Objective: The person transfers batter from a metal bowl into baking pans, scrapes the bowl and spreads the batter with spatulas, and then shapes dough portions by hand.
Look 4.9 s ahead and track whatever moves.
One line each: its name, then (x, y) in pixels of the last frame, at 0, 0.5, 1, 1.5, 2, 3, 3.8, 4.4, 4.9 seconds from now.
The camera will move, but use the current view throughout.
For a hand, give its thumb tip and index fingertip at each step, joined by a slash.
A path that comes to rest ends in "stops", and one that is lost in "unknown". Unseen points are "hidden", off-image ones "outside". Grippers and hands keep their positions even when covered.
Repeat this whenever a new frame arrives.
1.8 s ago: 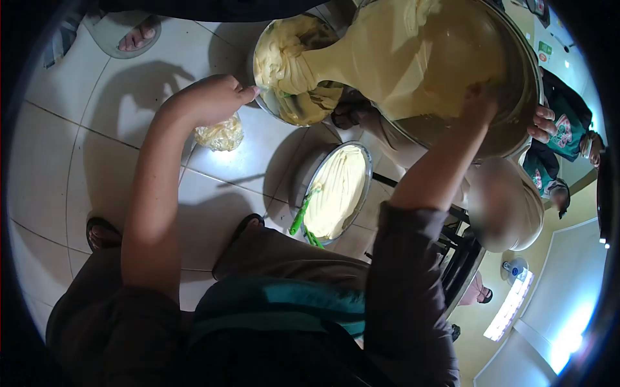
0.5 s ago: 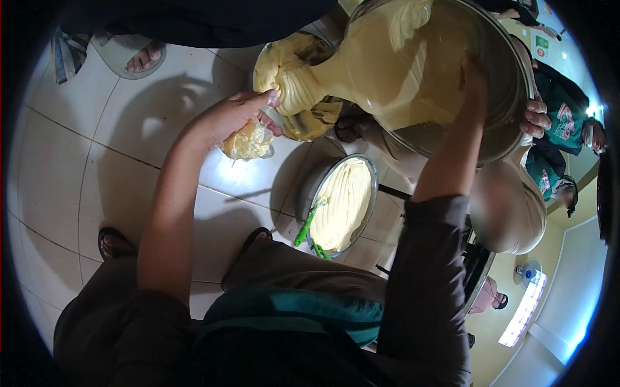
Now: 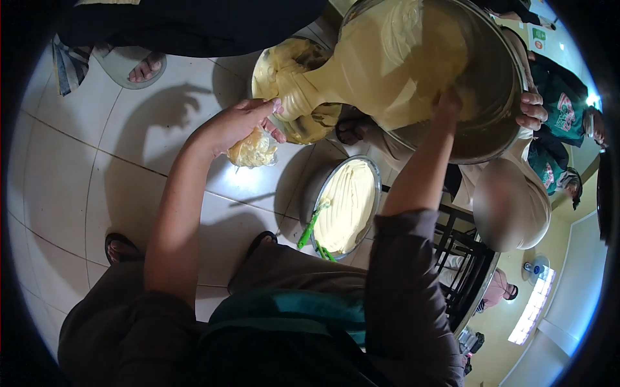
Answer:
crumpled plastic bag smeared with batter: (252, 148) (253, 151) (252, 150) (261, 149) (263, 134) (295, 135) (271, 120) (253, 127) (260, 137)
left hand: (280, 100)/(285, 115) (281, 101)/(288, 114) (278, 101)/(285, 115) (289, 104)/(295, 115) (277, 86)/(295, 101) (298, 83)/(326, 97) (262, 67)/(298, 78) (256, 94)/(253, 94) (269, 112)/(247, 97)
right hand: (448, 77)/(445, 77) (446, 77)/(447, 76) (450, 60)/(451, 61) (455, 71)/(457, 72) (461, 78)/(463, 78) (447, 115)/(451, 116) (427, 116)/(432, 118) (404, 130)/(405, 131) (408, 117)/(407, 115)

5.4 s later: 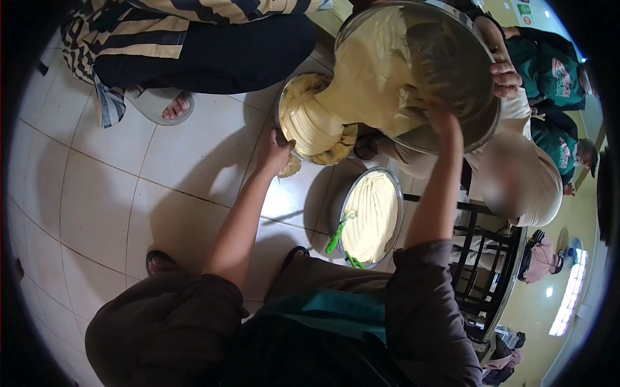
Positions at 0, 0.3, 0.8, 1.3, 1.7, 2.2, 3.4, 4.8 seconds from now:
light green spatula: hidden hidden hidden hidden hidden (419, 101) hidden (400, 118)
right hand: (427, 96)/(426, 96) (413, 84)/(412, 82) (409, 52)/(409, 53) (425, 83)/(427, 83) (429, 96)/(427, 93) (432, 101)/(428, 97) (423, 75)/(422, 76) (413, 124)/(406, 113)

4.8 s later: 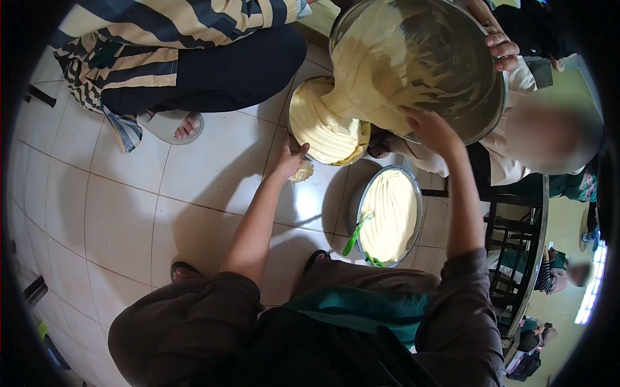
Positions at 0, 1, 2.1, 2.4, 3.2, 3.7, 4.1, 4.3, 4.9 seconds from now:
light green spatula: (399, 110) hidden hidden (425, 98) (397, 102) (402, 125) (370, 122) (369, 126) (395, 118)
right hand: (413, 115)/(405, 105) (407, 119)/(402, 110) (399, 88)/(393, 80) (434, 103)/(430, 95) (408, 117)/(405, 108) (393, 139)/(387, 139) (377, 146)/(378, 153) (376, 154)/(377, 162) (393, 128)/(386, 141)

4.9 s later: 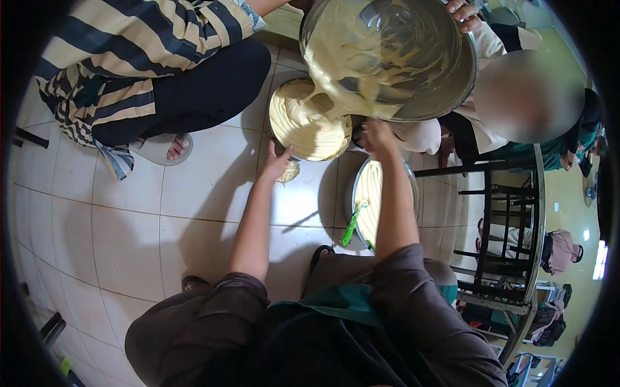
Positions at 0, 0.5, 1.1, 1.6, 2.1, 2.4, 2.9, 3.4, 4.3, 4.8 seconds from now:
light green spatula: (370, 104) (333, 87) (339, 118) (363, 147) (375, 121) (348, 91) (350, 122) (319, 173) (402, 137) (334, 112)
right hand: (370, 114)/(365, 129) (342, 105)/(339, 125) (360, 148)/(362, 151) (376, 159)/(371, 171) (393, 126)/(400, 133) (363, 91)/(374, 102) (368, 141)/(369, 143) (320, 214)/(325, 189) (397, 169)/(398, 163) (325, 141)/(324, 141)

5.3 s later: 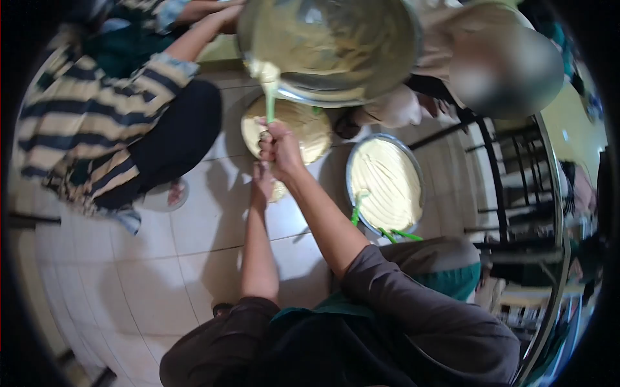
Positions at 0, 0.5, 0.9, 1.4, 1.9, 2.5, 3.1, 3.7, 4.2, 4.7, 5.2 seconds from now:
round metal pot of batter: (287, 129) (287, 129) (287, 129) (287, 129) (287, 129) (287, 129) (287, 129) (287, 129) (287, 136) (274, 153) (274, 179)
light green spatula: (270, 102) (306, 159) (302, 185) (319, 134) (299, 87) (402, 173) (334, 154) (322, 171) (322, 171) (295, 192) (298, 224)
crumpled plastic bag smeared with batter: (276, 191) (269, 193) (268, 192) (271, 191) (267, 193) (266, 197) (256, 189) (235, 172) (239, 160) hidden hidden
left hand: (263, 163)/(260, 159) (255, 159)/(270, 165) (253, 159)/(257, 162) (255, 159)/(263, 161) (253, 161)/(255, 160) (264, 160)/(267, 169) (251, 152)/(252, 158) (229, 142)/(237, 142) (228, 127)/(247, 134) (226, 152)/(239, 151) (214, 175)/(231, 174)
right hand: (272, 126)/(262, 124) (309, 192)/(307, 182) (320, 222)/(319, 198) (346, 137)/(350, 142) (325, 85)/(326, 88) (422, 191)/(419, 194) (342, 167)/(345, 169) (336, 123)/(327, 131) (347, 123)/(318, 132) (313, 132)/(301, 132) (324, 161)/(310, 158)

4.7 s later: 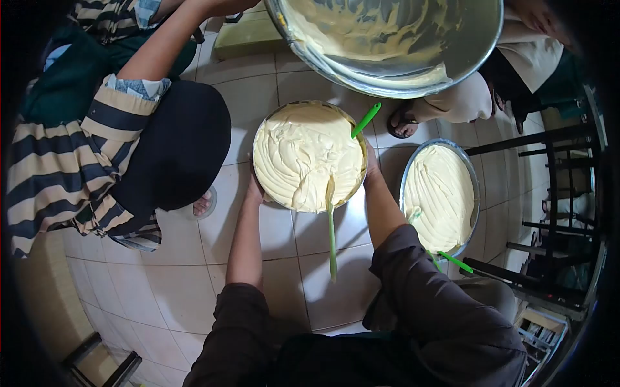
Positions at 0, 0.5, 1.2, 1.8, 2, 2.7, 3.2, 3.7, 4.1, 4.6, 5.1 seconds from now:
round metal pot of batter: (310, 157) (308, 200) hidden hidden hidden hidden hidden hidden hidden hidden hidden
light green spatula: (331, 230) (329, 288) hidden hidden hidden hidden hidden hidden hidden hidden hidden
left hand: (250, 156)/(268, 152) (232, 195)/(255, 188) unknown
right hand: (359, 133)/(344, 131) (373, 179)/(355, 172) unknown

